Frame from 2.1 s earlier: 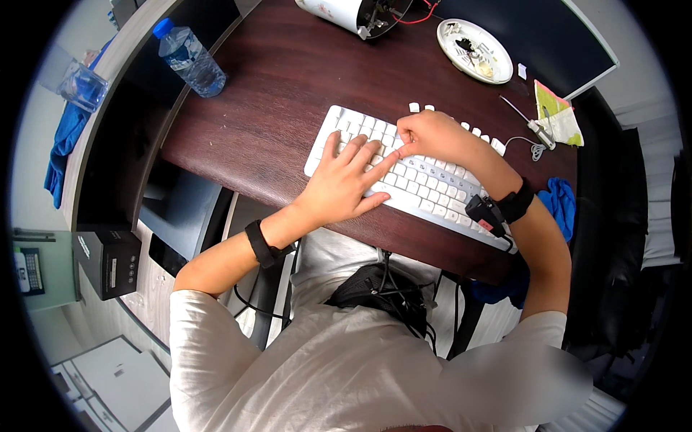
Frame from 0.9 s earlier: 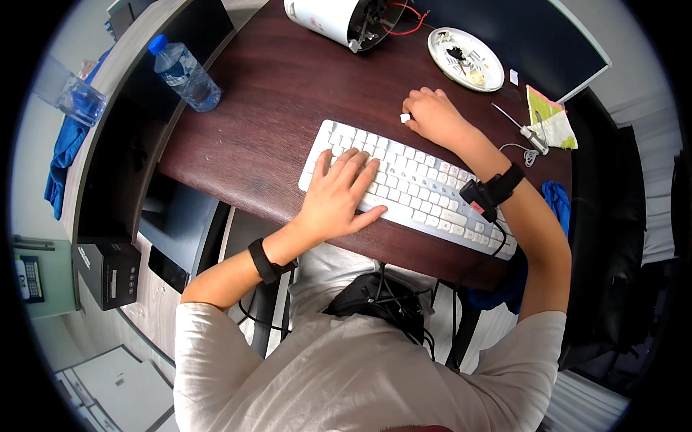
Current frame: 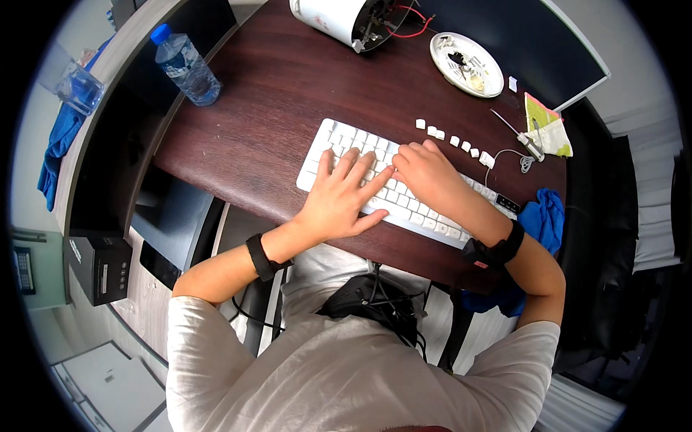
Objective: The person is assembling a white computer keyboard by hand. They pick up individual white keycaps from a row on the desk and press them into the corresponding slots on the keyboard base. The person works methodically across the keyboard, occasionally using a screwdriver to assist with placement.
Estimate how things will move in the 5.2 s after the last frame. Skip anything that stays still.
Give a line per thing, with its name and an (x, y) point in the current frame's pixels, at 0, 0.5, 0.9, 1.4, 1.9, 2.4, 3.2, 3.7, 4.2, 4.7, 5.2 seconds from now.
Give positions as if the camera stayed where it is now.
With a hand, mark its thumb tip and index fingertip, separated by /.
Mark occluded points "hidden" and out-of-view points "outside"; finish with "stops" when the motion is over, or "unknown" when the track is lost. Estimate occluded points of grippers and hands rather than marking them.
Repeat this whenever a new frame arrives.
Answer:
white keycap: (421, 123) (421, 123) (421, 123) (421, 123) (421, 123) (421, 123) (421, 123) (421, 123) (417, 128) (415, 149) (413, 173)
right hand: (393, 175)/(397, 169) (399, 176)/(397, 165) (395, 172)/(389, 164) (399, 172)/(386, 163) (396, 170)/(388, 162) (397, 172)/(390, 166) (405, 172)/(399, 167) (427, 128)/(423, 110) (418, 135)/(420, 128) (404, 185)/(408, 174) (406, 181)/(409, 173)

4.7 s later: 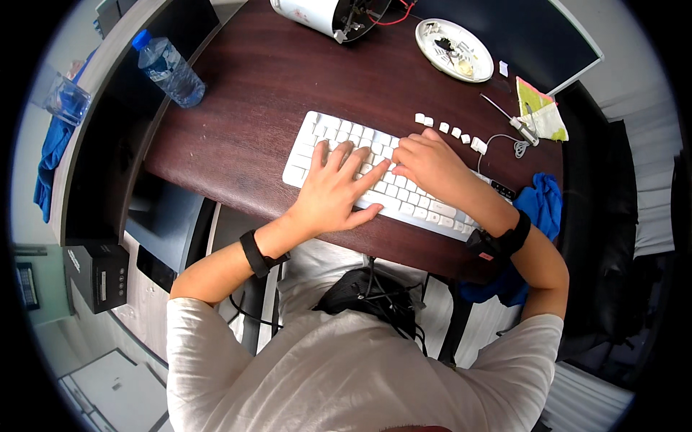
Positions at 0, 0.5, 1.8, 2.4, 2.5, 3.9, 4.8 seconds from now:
white keycap: (403, 137) (401, 162) (398, 163) (398, 162) (399, 162) hidden (403, 158)
right hand: (394, 175)/(397, 163) (395, 170)/(398, 162) (393, 169)/(402, 162) (394, 168)/(401, 160) (394, 169)/(401, 161) (398, 168)/(412, 154) (444, 113)/(444, 104)

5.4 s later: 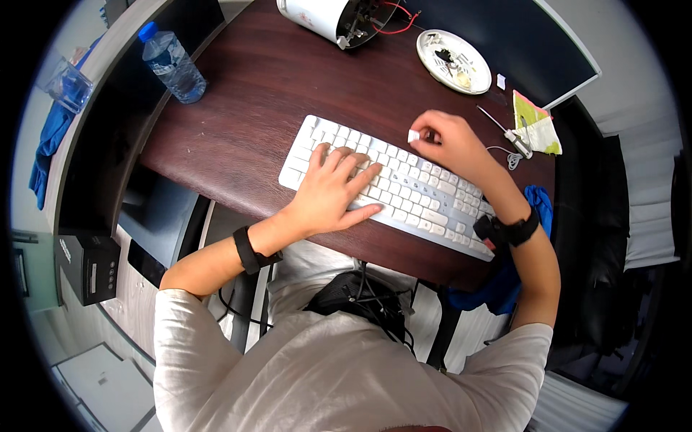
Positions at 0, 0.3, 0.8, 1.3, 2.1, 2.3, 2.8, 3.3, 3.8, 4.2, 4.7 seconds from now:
white keycap: (413, 136) (403, 162) (405, 172) (405, 167) hidden hidden hidden (398, 174) stops
left hand: (377, 202)/(379, 164) (397, 175)/(397, 167) (401, 176)/(405, 189) (378, 189)/(380, 181) (385, 202)/(387, 172) (388, 205)/(389, 174) (387, 205)/(387, 173) (387, 206)/(389, 171) stops
right hand: (414, 145)/(417, 135) (408, 171)/(404, 155) (411, 179)/(401, 166) (406, 169)/(402, 167) (397, 171)/(395, 171) (398, 174)/(397, 172) (397, 172)/(395, 167) (399, 172)/(401, 168) (398, 173)/(404, 171) stops

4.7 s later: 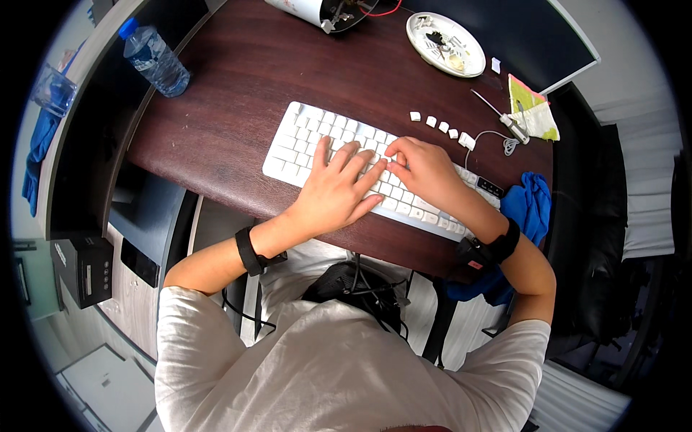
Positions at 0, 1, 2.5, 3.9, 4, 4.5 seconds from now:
screwdriver with gray and white handle: (504, 119) (504, 119) (499, 111) (450, 194) (450, 195) (441, 208)
left hand: (378, 198)/(383, 161) (385, 208)/(385, 163) (373, 181)/(379, 155) (379, 189)/(380, 155) stops
right hand: (390, 165)/(391, 155) (395, 167)/(399, 158) (482, 128)/(483, 117) (460, 210)/(467, 192) (457, 214)/(465, 196) (444, 226)/(452, 212)

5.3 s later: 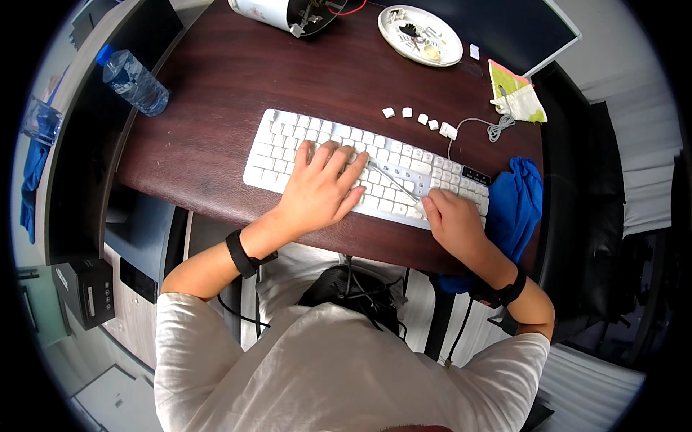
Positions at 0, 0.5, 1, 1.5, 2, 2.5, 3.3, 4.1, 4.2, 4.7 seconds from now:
screwdriver with gray and white handle: (421, 203) (423, 191) (407, 212) (441, 184) (486, 163) (506, 176) stops
left hand: (359, 188)/(364, 154) (358, 183)/(363, 152) (357, 183)/(363, 153) (366, 194)/(369, 166) (399, 246)/(412, 236) (369, 177)/(372, 168) (362, 156)/(361, 151) (370, 142)/(379, 145) (370, 142)/(376, 152) (371, 149)/(365, 167)
right hand: (422, 201)/(431, 206) (420, 204)/(438, 199) (407, 221)/(424, 213) (442, 193)/(456, 200) (483, 167)/(497, 176) (503, 177)/(514, 186) (423, 160)/(431, 155) (371, 164)/(377, 144) (370, 162)/(378, 143) (370, 168)/(370, 150)

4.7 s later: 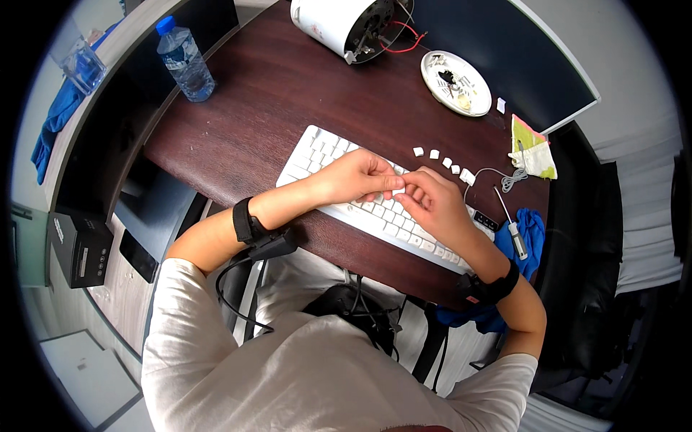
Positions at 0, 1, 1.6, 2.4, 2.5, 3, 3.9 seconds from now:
left hand: (402, 182)/(391, 197) (376, 207)/(390, 189) (377, 210)/(389, 188) (377, 225)/(384, 193) stops

